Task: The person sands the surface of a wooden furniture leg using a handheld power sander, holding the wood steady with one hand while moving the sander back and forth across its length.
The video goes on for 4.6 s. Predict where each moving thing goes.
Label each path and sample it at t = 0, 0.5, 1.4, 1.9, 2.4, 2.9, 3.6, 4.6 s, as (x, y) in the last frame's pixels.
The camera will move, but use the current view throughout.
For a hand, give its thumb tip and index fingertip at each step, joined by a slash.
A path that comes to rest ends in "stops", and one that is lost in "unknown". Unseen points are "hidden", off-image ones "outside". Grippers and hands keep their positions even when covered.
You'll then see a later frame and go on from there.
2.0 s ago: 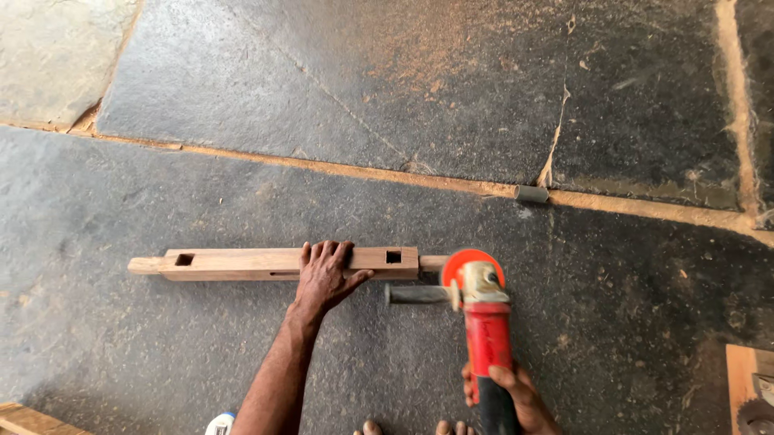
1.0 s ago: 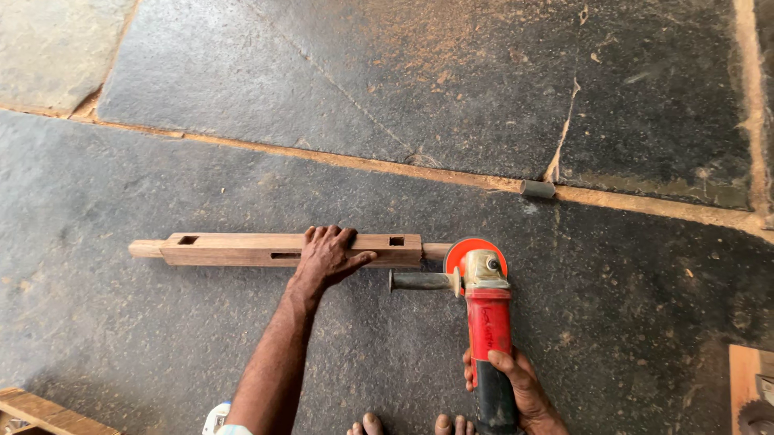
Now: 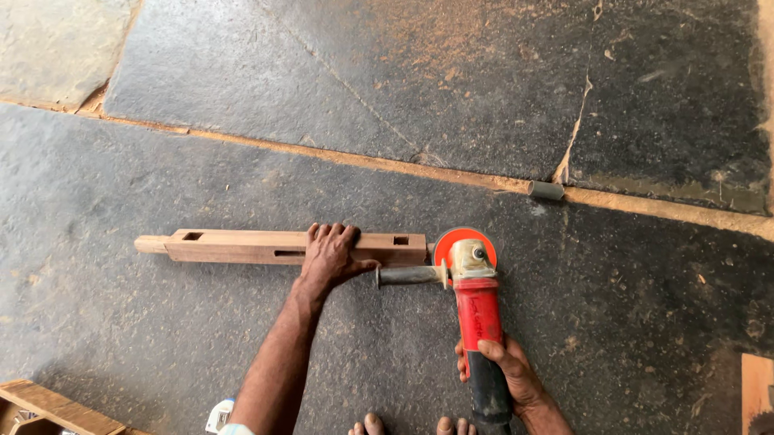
red handheld power sander: (476, 303) (480, 306) (480, 301) (475, 302) (473, 300) (490, 307) (515, 334) (489, 339)
left hand: (378, 271)/(357, 236) (379, 274)/(359, 237) (379, 268)/(360, 235) (381, 271)/(361, 235) (381, 269)/(361, 235) (380, 268)/(361, 235) (372, 277)/(361, 244) (382, 289)/(362, 256)
right hand: (484, 344)/(463, 341) (485, 344)/(466, 339) (487, 340)/(468, 335) (483, 343)/(466, 331) (479, 340)/(461, 335) (497, 347)/(476, 343) (525, 378)/(501, 364) (493, 379)/(474, 375)

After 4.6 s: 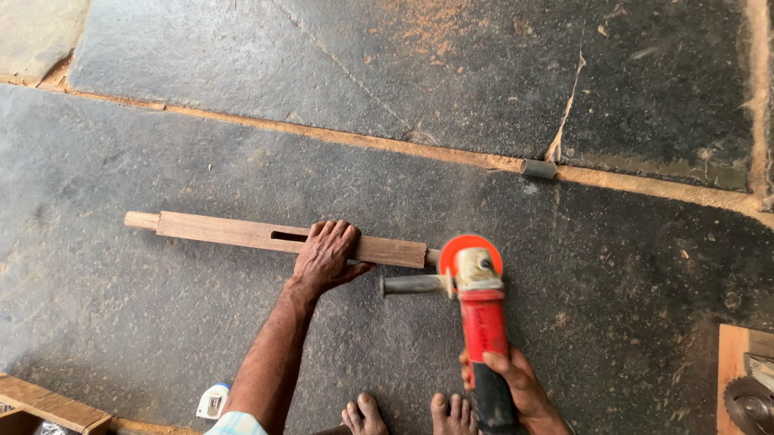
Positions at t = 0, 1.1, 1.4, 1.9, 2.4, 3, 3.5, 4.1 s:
wooden furniture leg: (291, 238) (292, 233) (290, 231) (291, 227) (291, 228) (290, 229) (293, 222) (291, 220)
red handheld power sander: (483, 314) (475, 310) (478, 307) (496, 306) (505, 314) (516, 322) (474, 295) (505, 307)
left hand: (373, 268)/(352, 235) (377, 263)/(350, 233) (379, 260)/(350, 230) (380, 252)/(350, 228) (380, 255)/(351, 227) (379, 254)/(352, 227) (380, 242)/(352, 221) (380, 242)/(357, 218)
right hand: (487, 353)/(467, 350) (481, 350)/(462, 345) (485, 347)/(466, 343) (499, 345)/(478, 336) (509, 353)/(486, 339) (519, 361)/(494, 343) (480, 332)/(458, 331) (508, 348)/(487, 341)

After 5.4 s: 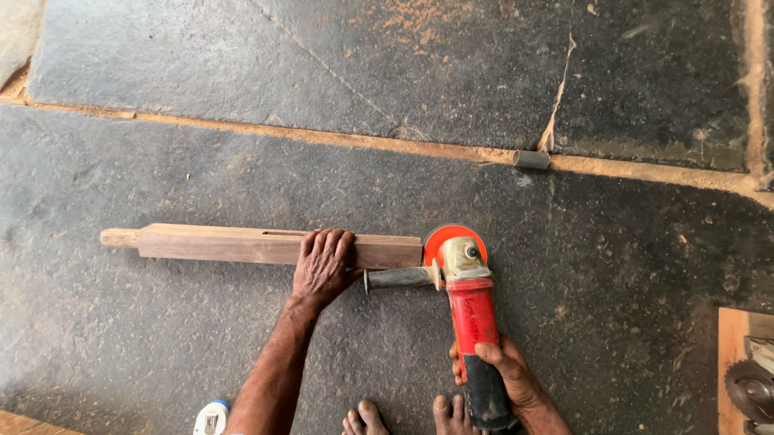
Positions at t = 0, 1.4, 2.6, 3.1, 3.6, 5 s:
wooden furniture leg: (279, 247) (281, 235) (281, 233) (282, 232) (283, 228) (284, 244)
red handheld power sander: (472, 304) (503, 309) (482, 300) (479, 294) (478, 290) (476, 309)
left hand: (364, 273)/(350, 234) (375, 258)/(346, 229) (377, 253)/(346, 227) (376, 248)/(345, 224) (377, 243)/(347, 223) (368, 268)/(359, 237)
right hand: (481, 349)/(458, 349) (510, 354)/(486, 340) (492, 344)/(473, 330) (488, 335)/(466, 330) (488, 333)/(466, 327) (486, 351)/(464, 346)

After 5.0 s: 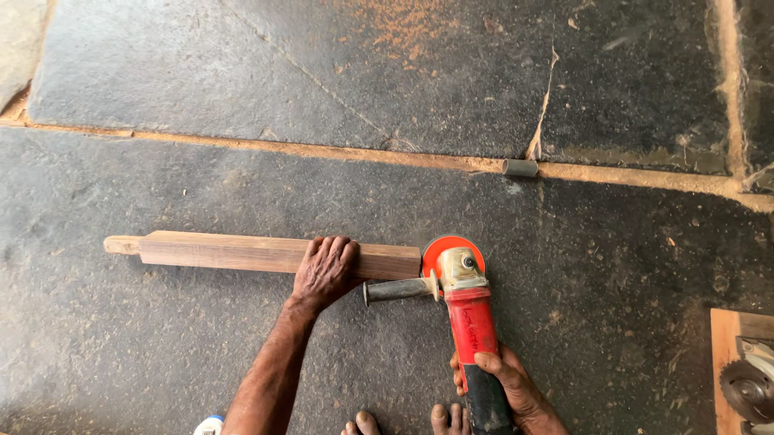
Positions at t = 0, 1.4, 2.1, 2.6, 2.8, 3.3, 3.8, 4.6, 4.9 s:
wooden furniture leg: (279, 255) (281, 256) (285, 250) (286, 248) (288, 243) (285, 242) (284, 236) stops
red handheld power sander: (469, 314) (497, 328) (470, 312) (502, 322) (476, 310) (506, 317) (472, 302) (470, 300) (485, 305)
left hand: (364, 276)/(353, 246) (368, 277)/(357, 243) (372, 274)/(355, 242) (381, 273)/(354, 238) (382, 271)/(354, 236) (384, 265)/(354, 233) (381, 258)/(354, 227) stops
right hand: (480, 355)/(460, 351) (506, 372)/(482, 365) (482, 355)/(461, 349) (510, 363)/(488, 353) (486, 350)/(464, 344) (510, 358)/(488, 351) (483, 344)/(462, 337) (481, 340)/(461, 333) (495, 345)/(475, 335)

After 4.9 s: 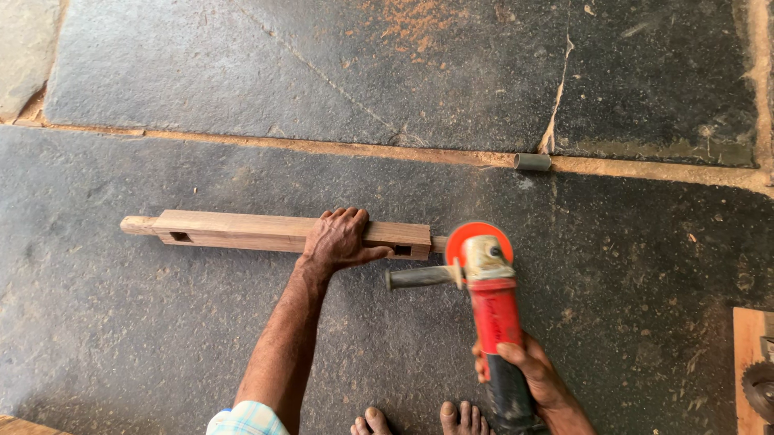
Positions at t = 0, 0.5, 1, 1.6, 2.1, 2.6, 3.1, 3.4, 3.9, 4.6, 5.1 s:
wooden furniture leg: (293, 233) (293, 231) (293, 237) (289, 233) (292, 223) (298, 252) (299, 249) (299, 246) (299, 244) stops
red handheld power sander: (495, 304) (486, 301) (501, 306) (517, 325) (523, 320) (503, 335) (511, 332) (496, 321) (490, 318) (499, 319) (493, 313)
left hand: (391, 254)/(364, 225) (389, 249)/(361, 225) (388, 258)/(360, 226) (390, 252)/(363, 228) (389, 257)/(368, 218) (395, 279)/(373, 244) (395, 276)/(372, 243) (397, 270)/(370, 241) (397, 270)/(371, 240) (398, 260)/(370, 237) (397, 255)/(370, 234)
right hand: (504, 346)/(484, 335) (500, 343)/(476, 335) (510, 350)/(485, 344) (529, 372)/(504, 356) (532, 366)/(508, 357) (516, 379)/(491, 370) (519, 376)/(499, 360) (508, 365)/(484, 355) (501, 364)/(483, 348) (509, 364)/(488, 351) (506, 359)/(482, 352)

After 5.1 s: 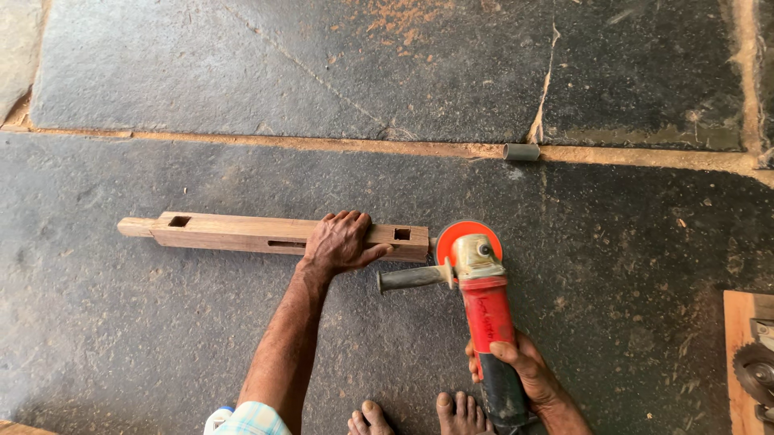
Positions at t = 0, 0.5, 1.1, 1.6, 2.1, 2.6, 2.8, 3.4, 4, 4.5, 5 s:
red handheld power sander: (485, 302) (509, 315) (483, 303) (488, 304) (512, 312) (525, 315) (523, 320) (481, 307) (501, 310) (517, 319) (519, 313)
left hand: (390, 248)/(362, 229) (391, 248)/(363, 230) (390, 257)/(363, 232) (389, 248)/(363, 229) (388, 246)/(365, 220) (389, 252)/(371, 217) (392, 267)/(371, 233) (390, 275)/(369, 241) (391, 262)/(367, 237) (392, 254)/(367, 231) (389, 256)/(370, 224)
right hand: (497, 347)/(475, 341) (517, 357)/(495, 348) (495, 347)/(477, 335) (503, 351)/(481, 339) (523, 356)/(500, 347) (532, 358)/(511, 347) (533, 367)/(508, 354) (492, 352)/(472, 346) (513, 355)/(490, 341) (525, 363)/(500, 354) (527, 356)/(503, 351)

